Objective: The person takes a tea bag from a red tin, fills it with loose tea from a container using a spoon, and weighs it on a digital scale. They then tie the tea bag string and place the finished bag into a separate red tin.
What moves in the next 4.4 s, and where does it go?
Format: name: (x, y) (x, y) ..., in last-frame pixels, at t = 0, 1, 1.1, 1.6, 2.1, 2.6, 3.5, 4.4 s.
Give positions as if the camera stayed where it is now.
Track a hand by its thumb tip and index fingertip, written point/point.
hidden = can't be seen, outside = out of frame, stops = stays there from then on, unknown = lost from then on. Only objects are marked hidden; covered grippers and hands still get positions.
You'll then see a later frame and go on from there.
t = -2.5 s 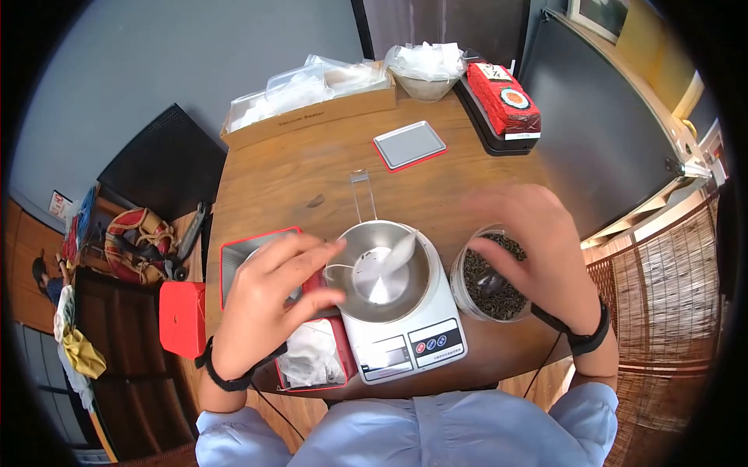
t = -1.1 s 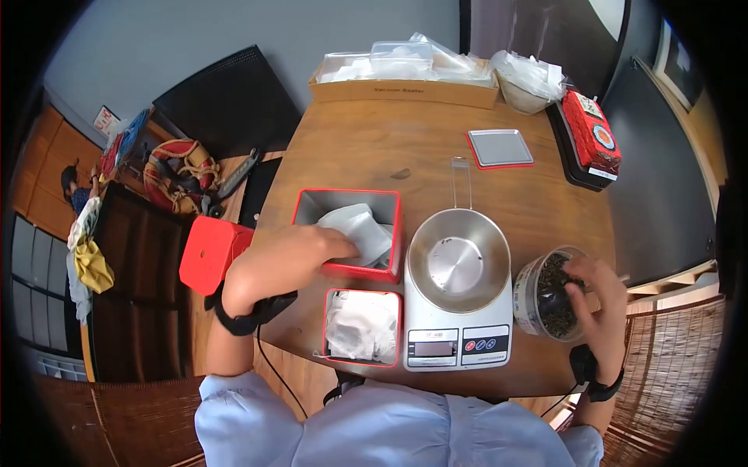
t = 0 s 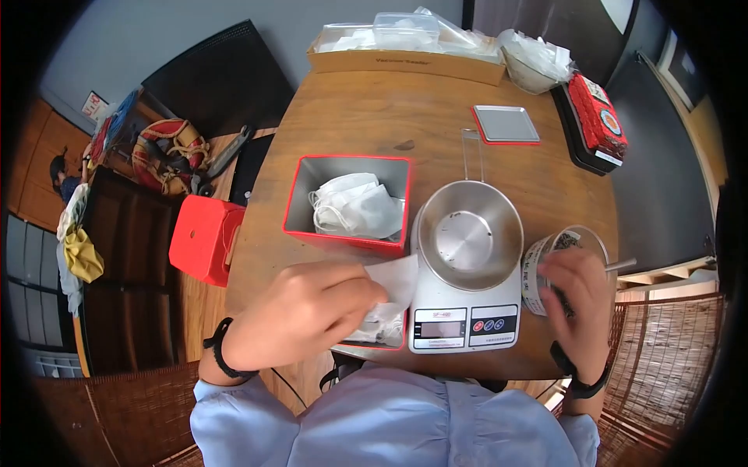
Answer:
white drawstring tea bag: (393, 280) (495, 305) (498, 306) (507, 343) (515, 316) (533, 276) (568, 261) (592, 245)
metal spoon: (610, 267) (610, 267) (610, 267) (610, 267) (610, 267) (602, 273) (632, 267) (673, 261)
left hand: (360, 307)/(378, 302) (463, 335)/(479, 320) (478, 343)/(492, 333) (484, 370)/(531, 312) (494, 326)/(530, 296) (513, 280)/(547, 248) (563, 279)/(582, 242) (592, 267)/(610, 220)
right hand: (544, 290)/(545, 271) (520, 337)/(526, 322) (516, 343)/(522, 331) (521, 356)/(530, 339) (544, 341)/(548, 322) (609, 268)/(621, 258) (648, 253)/(648, 257) (681, 264)/(697, 266)

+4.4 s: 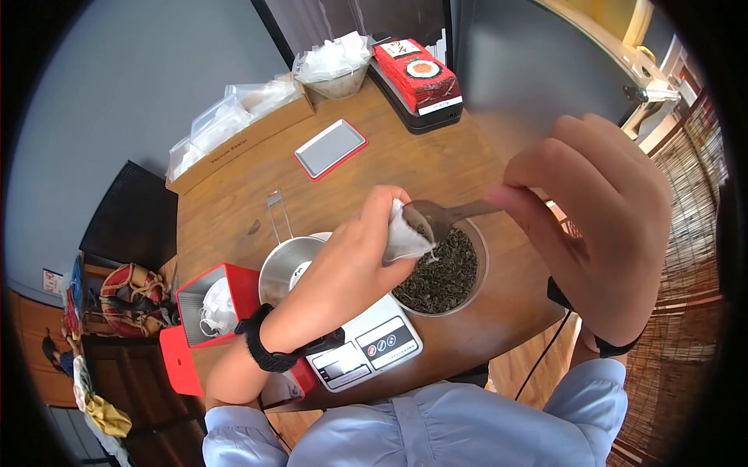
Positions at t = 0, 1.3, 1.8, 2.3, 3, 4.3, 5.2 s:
white drawstring tea bag: (404, 235) (328, 351) (320, 342) (325, 357) (307, 347) (286, 275) (213, 312)
metal spoon: (470, 210) (487, 221) stops
left hand: (413, 259)/(404, 199) (324, 400)/(310, 315) (276, 354)/(280, 344) (264, 377)/(266, 368) (250, 367)/(251, 354) (256, 315)/(277, 294) (175, 330)/(184, 308)
right hand: (508, 193)/(537, 180) (344, 367)/(326, 354) (342, 342)/(330, 334) (332, 359)/(325, 354) (317, 346)/(327, 338) (399, 281)/(393, 262) (405, 282)/(398, 273)

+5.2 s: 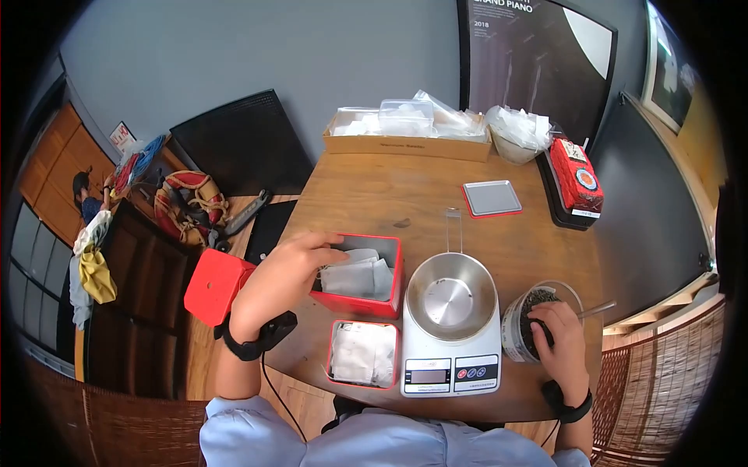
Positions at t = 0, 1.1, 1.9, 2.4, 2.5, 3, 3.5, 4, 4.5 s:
white drawstring tea bag: (349, 272) (367, 270) stops
left hand: (315, 266)/(346, 253) (379, 310)/(376, 295) (379, 317)/(378, 293) (378, 319)/(377, 294) (379, 319)/(379, 293) (379, 312)/(379, 290) (379, 312)/(380, 289) (364, 333)/(366, 291) (343, 368)/(348, 364)

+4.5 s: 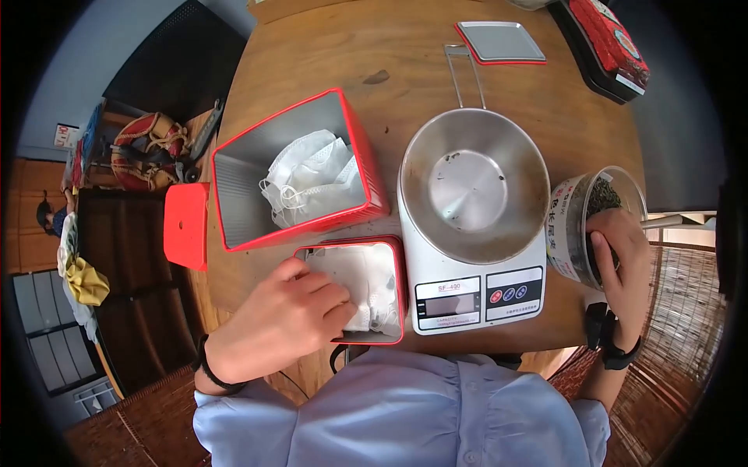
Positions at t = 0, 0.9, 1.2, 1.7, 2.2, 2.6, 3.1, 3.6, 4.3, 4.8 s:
white drawstring tea bag: (344, 284) (508, 323) (543, 314) (567, 316) (595, 263) (578, 213) (587, 214) (620, 218) (629, 270) (579, 331)
metal spoon: (650, 223) (650, 223) (650, 223) (650, 223) (650, 223) (646, 229) (647, 229) (694, 231) (644, 241) (670, 233)
left hand: (325, 324)/(330, 318) (484, 402)/(531, 379) (564, 380)/(592, 367) (577, 370)/(616, 311) (602, 292)/(643, 240) (583, 228)/(623, 183) (588, 233)/(624, 187) (624, 240)/(656, 191) (634, 355)/(692, 233) (594, 370)/(643, 243)
right hand: (597, 234)/(593, 232) (589, 374)/(614, 360) (583, 373)/(596, 361) (609, 317)/(617, 315) (652, 297)/(670, 271) (659, 241)/(664, 230) (660, 234)/(666, 223) (704, 243)/(713, 231) (657, 245)/(668, 216) (623, 343)/(641, 333)

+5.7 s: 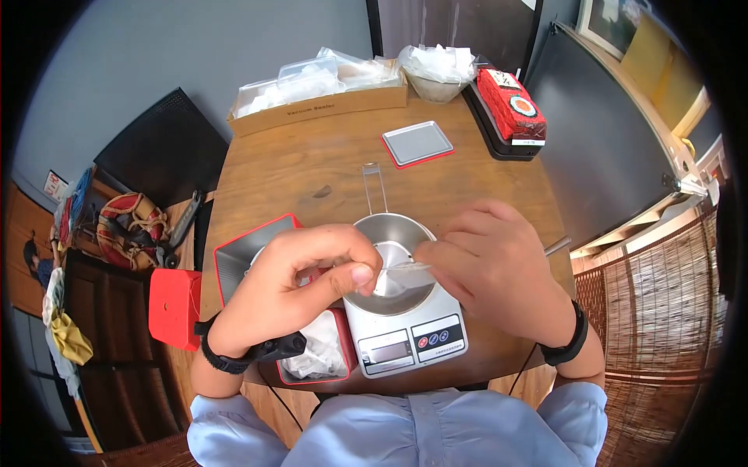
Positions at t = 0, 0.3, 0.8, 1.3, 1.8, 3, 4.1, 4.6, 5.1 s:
white drawstring tea bag: (404, 278) (387, 265) (390, 268) (260, 248) (278, 241) (286, 263) stops
large red rectangular tin: (255, 255) (255, 255) (255, 255) (255, 255) (283, 261) stops
left hand: (369, 278)/(370, 284) (360, 301)/(358, 282) (349, 294)/(351, 293) (216, 293)/(238, 275) (271, 317)/(277, 266) (267, 312)/(271, 280) (269, 304)/(273, 275) stops
right hand: (435, 270)/(432, 260) (480, 259)/(482, 222) (502, 298)/(506, 282) (513, 293)/(515, 281) (464, 299)/(464, 286) (467, 286)/(474, 238) (464, 275)/(472, 240) unknown

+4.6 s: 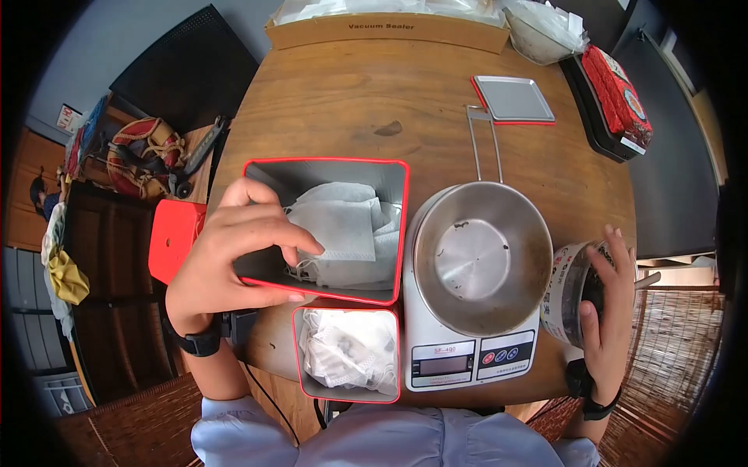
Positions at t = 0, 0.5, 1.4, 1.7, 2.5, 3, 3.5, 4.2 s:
white drawstring tea bag: hidden hidden hidden hidden (362, 338) (327, 346) (361, 357) (337, 377)
left hand: (295, 297)/(310, 252) (297, 298)/(309, 254) (299, 298)/(310, 255) (301, 310)/(310, 256) (335, 371)/(362, 354) (291, 367)/(294, 360) (350, 381)/(367, 359) (353, 357)/(361, 312)

